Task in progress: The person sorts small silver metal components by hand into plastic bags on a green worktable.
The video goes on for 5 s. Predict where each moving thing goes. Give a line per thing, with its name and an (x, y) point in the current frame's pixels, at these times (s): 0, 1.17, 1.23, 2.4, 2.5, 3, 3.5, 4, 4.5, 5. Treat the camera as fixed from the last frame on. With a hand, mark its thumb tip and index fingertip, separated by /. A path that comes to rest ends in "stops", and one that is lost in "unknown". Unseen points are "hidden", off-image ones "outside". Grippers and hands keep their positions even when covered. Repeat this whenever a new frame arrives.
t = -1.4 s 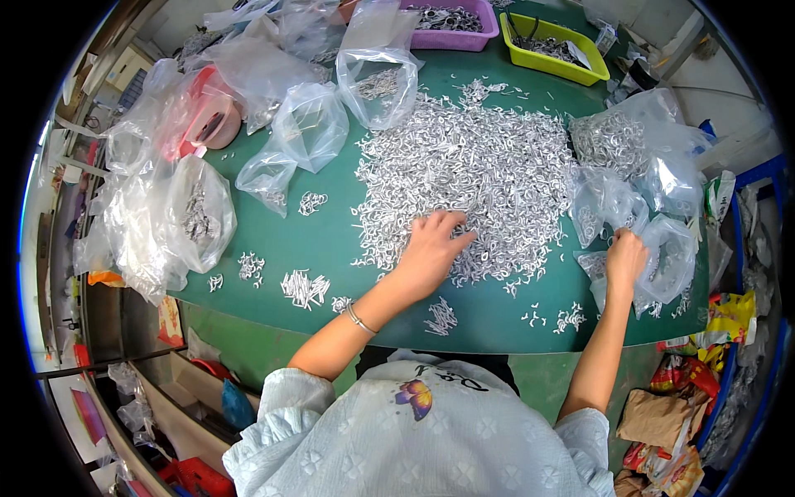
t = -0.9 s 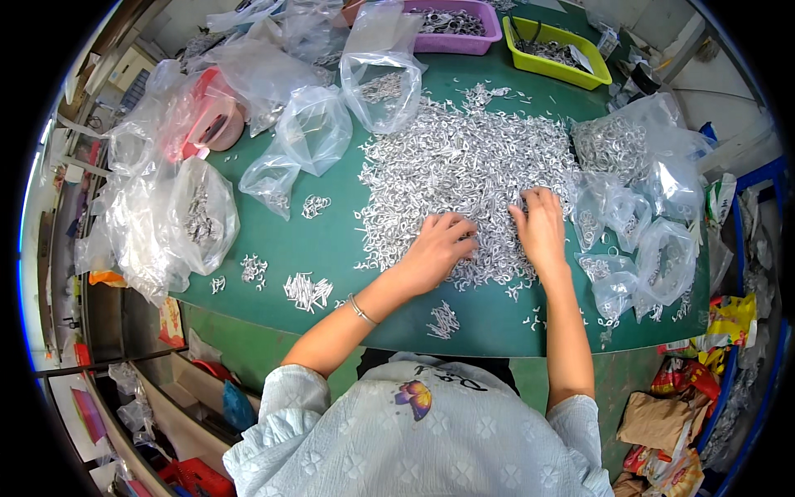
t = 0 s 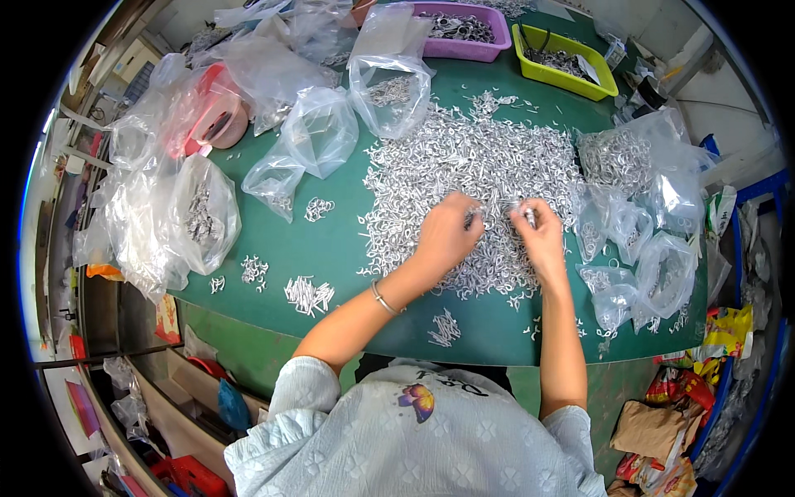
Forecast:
handful of silver metal pieces: (471, 217) (451, 206) (450, 204) (420, 184) (428, 187) (420, 181) (438, 213) (440, 229) (447, 247) (445, 155)
small bunch of silver metal pieces: (529, 216) (502, 219) (513, 215) (536, 216) (538, 217) (532, 228) (516, 233) (514, 244) (516, 240) (478, 147)
left hand: (474, 216)/(472, 208) (450, 211)/(455, 196) (453, 208)/(457, 194) (426, 189)/(422, 185) (435, 191)/(423, 181) (443, 182)/(442, 182) (461, 212)/(466, 217) (469, 230)/(478, 226) (453, 222)/(461, 228) (448, 164)/(446, 152)
right hand: (512, 215)/(518, 211) (481, 223)/(492, 217) (486, 214)/(496, 215) (520, 211)/(521, 219) (524, 211)/(521, 218) (517, 221)/(516, 218) (509, 227)/(504, 221) (501, 238)/(500, 231) (495, 228)/(493, 236) (466, 150)/(476, 143)

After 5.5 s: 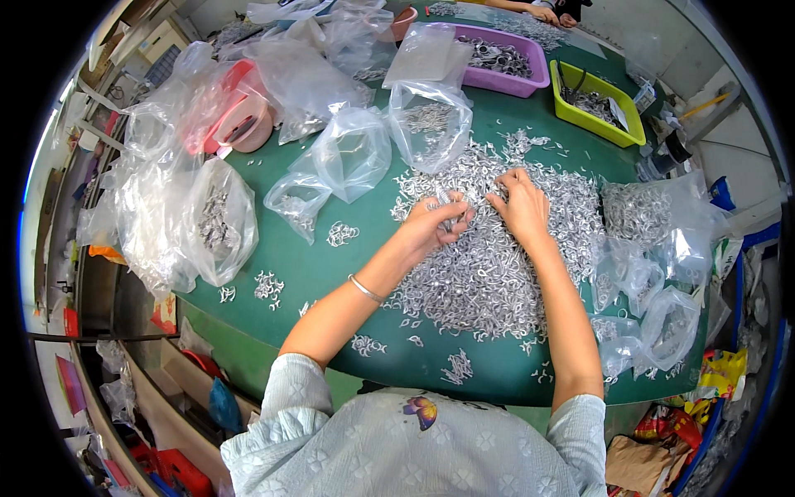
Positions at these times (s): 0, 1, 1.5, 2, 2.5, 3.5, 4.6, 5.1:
handful of silver metal pieces: (447, 211) (445, 242) (450, 247) (454, 254) (476, 264) (468, 274) (454, 281) (451, 284)
left hand: (466, 209)/(469, 201) (464, 226)/(467, 224) (467, 234)/(472, 228) (471, 240)/(476, 233) (470, 226)/(497, 236) (471, 253)/(477, 243) (458, 263)/(459, 252) (454, 264)/(456, 254)
right hand: (491, 197)/(500, 184) (477, 161)/(486, 152) (502, 156)/(500, 151) (487, 167)/(498, 159) (472, 270)/(477, 247) (510, 235)/(515, 217) (564, 200)/(576, 196) (514, 239)/(520, 227)

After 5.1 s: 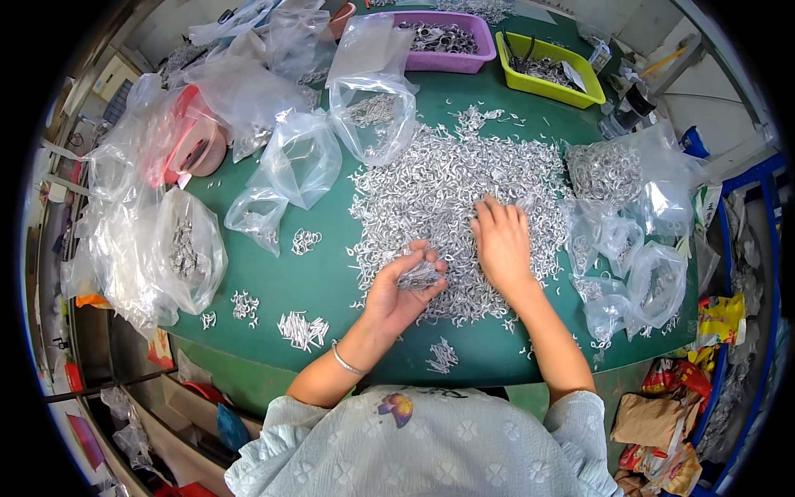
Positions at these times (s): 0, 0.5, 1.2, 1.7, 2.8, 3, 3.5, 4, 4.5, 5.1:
handful of silver metal pieces: (419, 275) (422, 277) (456, 283) (454, 272) (462, 262) (460, 266) (347, 285) (184, 224) hidden hidden
left hand: (418, 254)/(420, 243) (421, 258)/(422, 246) (461, 265)/(473, 253) (460, 247)/(465, 241) (486, 266)/(479, 247) (485, 273)/(479, 252) (344, 260)/(348, 248) (166, 240)/(167, 235) (338, 193)/(343, 179) (419, 131)/(408, 123)
right hand: (479, 218)/(484, 205) (526, 224)/(531, 210) (513, 243)/(510, 241) (501, 184)/(502, 172) (488, 259)/(489, 246) (494, 259)/(491, 252) (500, 282)/(495, 279) (491, 290)/(484, 286) (524, 231)/(517, 227) (481, 113)/(493, 102)

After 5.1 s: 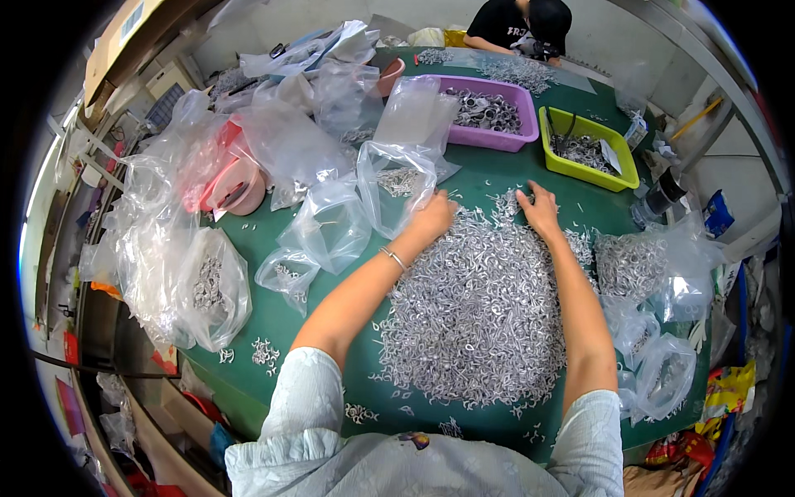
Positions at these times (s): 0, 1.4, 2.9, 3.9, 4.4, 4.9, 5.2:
handful of silver metal pieces: hidden hidden hidden hidden (462, 304) (440, 319) (444, 310)
small bunch of silver metal pieces: hidden hidden hidden (541, 317) (501, 337) (536, 335) (543, 323)
left hand: (455, 208)/(445, 198) (473, 249)/(453, 217) (471, 326)/(484, 307) (473, 326)/(481, 312) (467, 309)/(475, 296) (456, 302)/(463, 301) (459, 311)/(465, 300)
right hand: (517, 194)/(529, 183) (477, 209)/(485, 222) (524, 331)/(528, 317) (540, 322)/(542, 312) (494, 339)/(499, 331) (521, 328)/(526, 329) (535, 323)/(542, 310)

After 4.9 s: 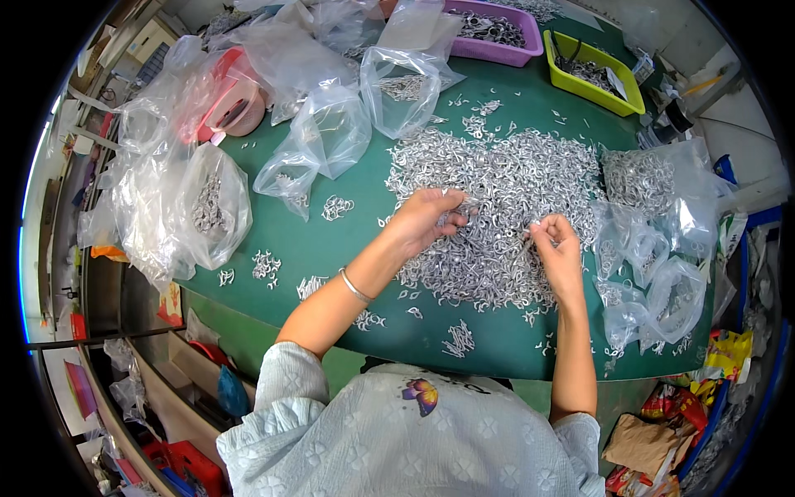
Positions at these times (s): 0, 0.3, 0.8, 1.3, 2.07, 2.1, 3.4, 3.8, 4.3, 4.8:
handful of silver metal pieces: (447, 214) (452, 203) (455, 201) (454, 235) (435, 243) (442, 242) (437, 292) (436, 295) (443, 299) (441, 292)
small bunch of silver metal pieces: (547, 235) (553, 225) (539, 247) (552, 248) (530, 258) (532, 258) hidden hidden hidden hidden
left hand: (464, 194)/(471, 196) (467, 203)/(473, 195) (472, 202)/(472, 195) (463, 245)/(459, 226) (452, 220)/(448, 232) (453, 223)/(450, 235) (439, 265)/(465, 262) (445, 269)/(463, 260) (452, 273)/(468, 262) (431, 248)/(461, 259)
right hand: (531, 226)/(536, 229) (545, 224)/(551, 212) (536, 250)/(536, 236) (548, 239)/(544, 227) (527, 242)/(520, 243) (529, 240)/(522, 240) (473, 235)/(471, 225) (499, 237)/(494, 223) (631, 279)/(631, 272) (497, 177)/(497, 162)

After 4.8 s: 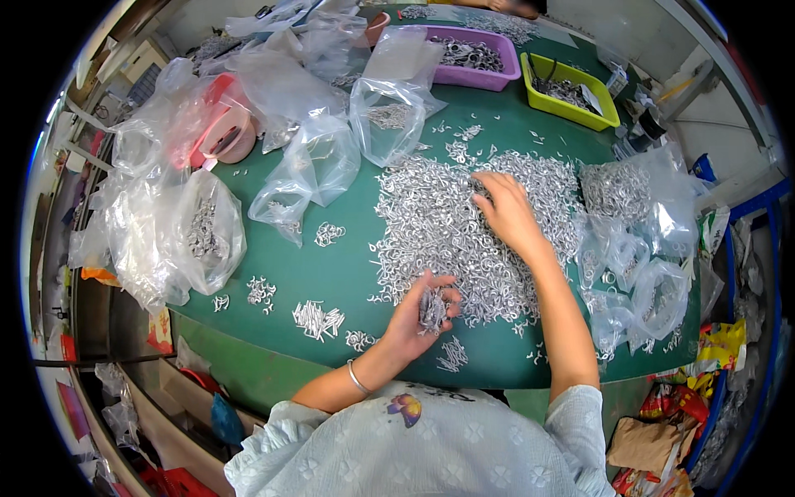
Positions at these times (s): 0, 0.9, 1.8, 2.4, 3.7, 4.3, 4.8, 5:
handful of silver metal pieces: (432, 311) (437, 313) (437, 310) (437, 304) (417, 286) (425, 278) (415, 286) (419, 289)
left hand: (421, 269)/(450, 278) (439, 278)/(457, 283) (440, 276)/(456, 282) (437, 272)/(456, 276) (417, 252)/(435, 261) (402, 246)/(429, 245) (399, 250)/(422, 263) (406, 252)/(426, 265)
right hand: (480, 199)/(480, 185) (616, 284)/(619, 277) (475, 226)/(491, 206) (514, 254)/(514, 242) (424, 148)/(423, 142) (427, 215)/(426, 214) (424, 157)/(421, 151) (448, 171)/(443, 168)

